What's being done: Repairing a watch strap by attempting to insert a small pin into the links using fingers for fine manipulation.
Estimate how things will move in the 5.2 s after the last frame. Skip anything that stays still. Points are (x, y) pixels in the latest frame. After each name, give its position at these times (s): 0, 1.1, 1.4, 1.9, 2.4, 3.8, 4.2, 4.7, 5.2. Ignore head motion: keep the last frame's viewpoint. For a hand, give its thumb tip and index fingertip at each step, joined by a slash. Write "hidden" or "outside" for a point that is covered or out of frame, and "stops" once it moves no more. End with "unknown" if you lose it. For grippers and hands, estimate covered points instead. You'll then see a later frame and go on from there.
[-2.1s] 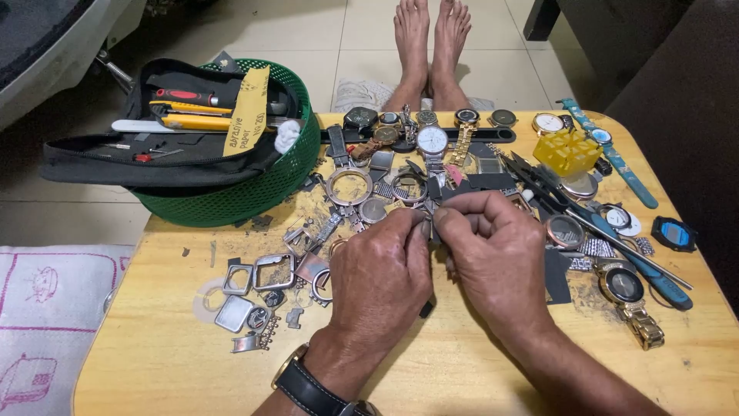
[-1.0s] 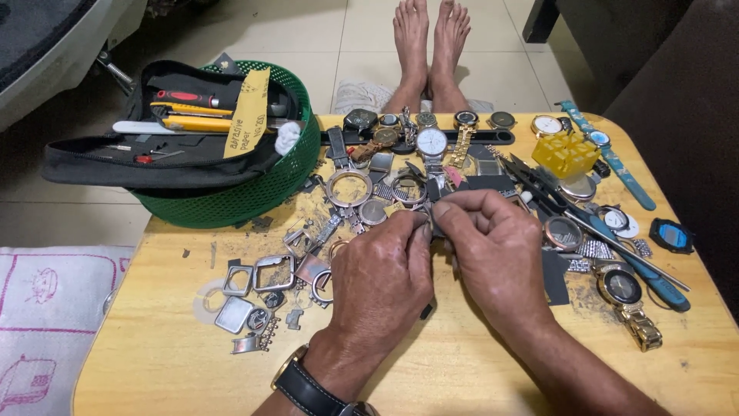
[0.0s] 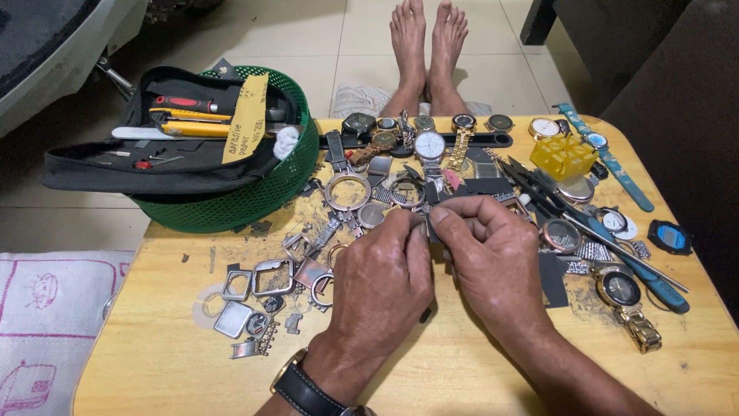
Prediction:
silver metal watch strap: (421, 220) (425, 218) (427, 220) (437, 229) (426, 219) (419, 218) (446, 233) (422, 229) (420, 225)
folded dark sandpaper piece: (433, 229) (435, 225) (438, 223) (446, 218) (435, 229) (428, 225) (462, 207) (434, 225) (430, 230)
left hand: (421, 233)/(423, 236) (422, 231)/(423, 233) (429, 242)/(430, 237) (432, 240)/(440, 221) (424, 230)/(424, 226) (418, 228)/(424, 230) (434, 235)/(446, 234) (419, 233)/(424, 233) (420, 234)/(427, 235)
right hand: (438, 222)/(435, 214) (442, 221)/(441, 212) (444, 217)/(441, 212) (453, 217)/(450, 204) (439, 227)/(440, 217) (435, 222)/(435, 213) (472, 202)/(471, 196) (441, 221)/(437, 211) (434, 225)/(432, 219)

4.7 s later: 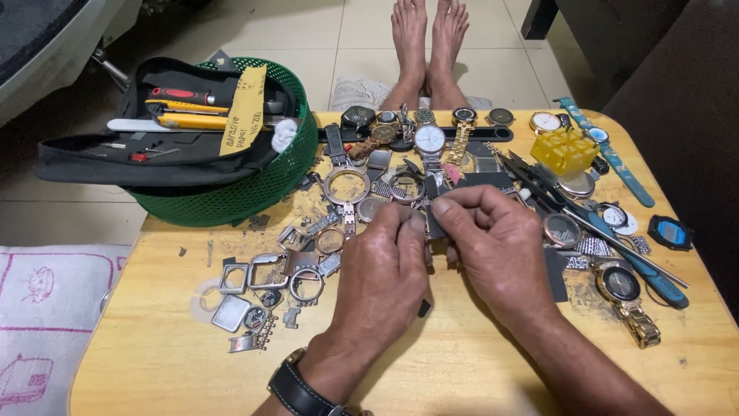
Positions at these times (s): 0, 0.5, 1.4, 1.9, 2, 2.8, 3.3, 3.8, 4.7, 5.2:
folded dark sandpaper piece: (434, 221) (430, 226) (434, 222) (436, 221) (428, 231) (435, 222) (427, 234) (432, 225) (438, 220) (426, 224)

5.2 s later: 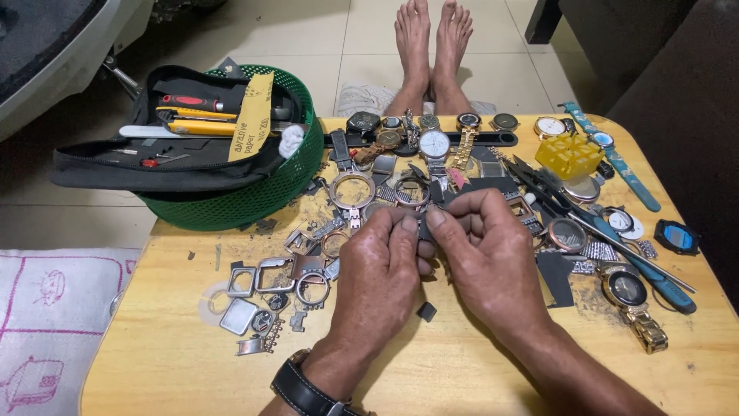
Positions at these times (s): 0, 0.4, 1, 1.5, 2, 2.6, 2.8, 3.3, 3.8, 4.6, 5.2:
folded dark sandpaper piece: (425, 226) (432, 215) (427, 215) (437, 196) (434, 198) (428, 212) (424, 214) (429, 206) (431, 205) (435, 196) (426, 209)
right hand: (432, 224)/(442, 217) (440, 214)/(438, 207) (434, 217)/(425, 207) (439, 210)/(447, 192) (437, 215)/(437, 206) (433, 225)/(430, 204) (431, 226)/(431, 206) (432, 222)/(433, 207) (434, 219)/(434, 209) (438, 213)/(440, 198) (431, 224)/(431, 209)

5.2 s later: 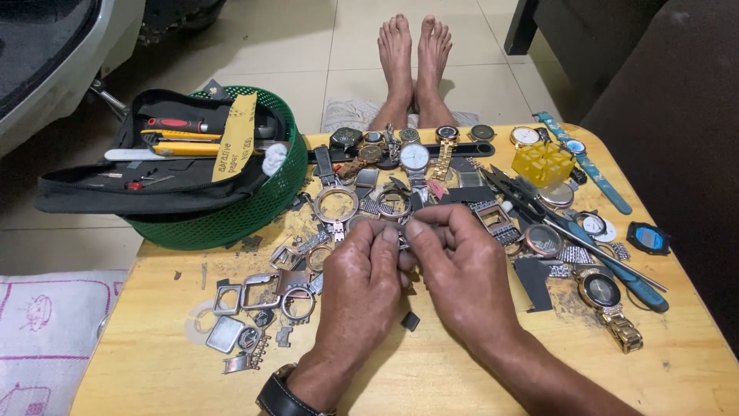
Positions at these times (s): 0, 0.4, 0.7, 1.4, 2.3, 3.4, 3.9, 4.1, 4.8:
folded dark sandpaper piece: (409, 222) (416, 208) (409, 220) (417, 209) (409, 218) stops
right hand: (413, 236)/(414, 222) (420, 224)/(421, 213) (414, 233)/(416, 221) (423, 221)/(424, 211) (415, 231)/(414, 220) (416, 237)/(418, 225) (417, 237)/(420, 225) (416, 233)/(421, 223) (411, 230)/(414, 218)

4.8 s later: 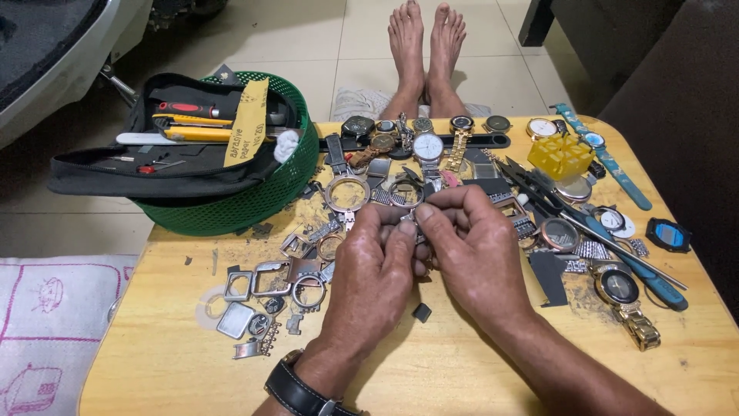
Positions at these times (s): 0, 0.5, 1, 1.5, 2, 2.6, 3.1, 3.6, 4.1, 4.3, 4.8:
left hand: (412, 232)/(416, 220) (404, 232)/(407, 203) (415, 229)/(421, 224) (407, 226)/(418, 225) (403, 227)/(414, 227) (409, 231)/(418, 232) (403, 227)/(414, 227) (405, 227)/(415, 226) (405, 229)/(416, 228) (404, 225)/(417, 227) (413, 234)/(424, 233)

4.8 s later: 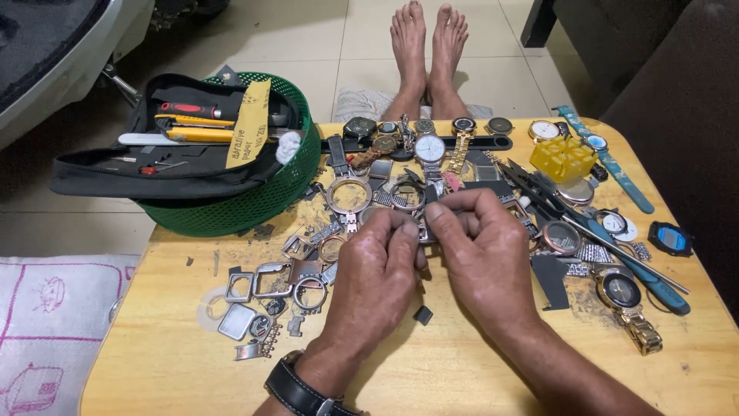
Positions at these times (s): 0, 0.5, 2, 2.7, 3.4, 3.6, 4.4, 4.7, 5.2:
folded dark sandpaper piece: (430, 215) (432, 204) (426, 213) (420, 217) (432, 226) (432, 209) (427, 233) stops
left hand: (414, 236)/(425, 235) (417, 237)/(427, 244) (404, 228)/(417, 228) (407, 227)/(422, 228) (420, 239)/(422, 237) (421, 240)/(432, 229) (421, 234)/(427, 227) (416, 233)/(422, 221) (417, 234)/(420, 218)
right hand: (434, 217)/(438, 208) (436, 217)/(441, 209) (429, 223)/(434, 214) (425, 229)/(427, 219) (436, 222)/(436, 211) (436, 223)/(437, 212) (432, 224)/(432, 218) stops

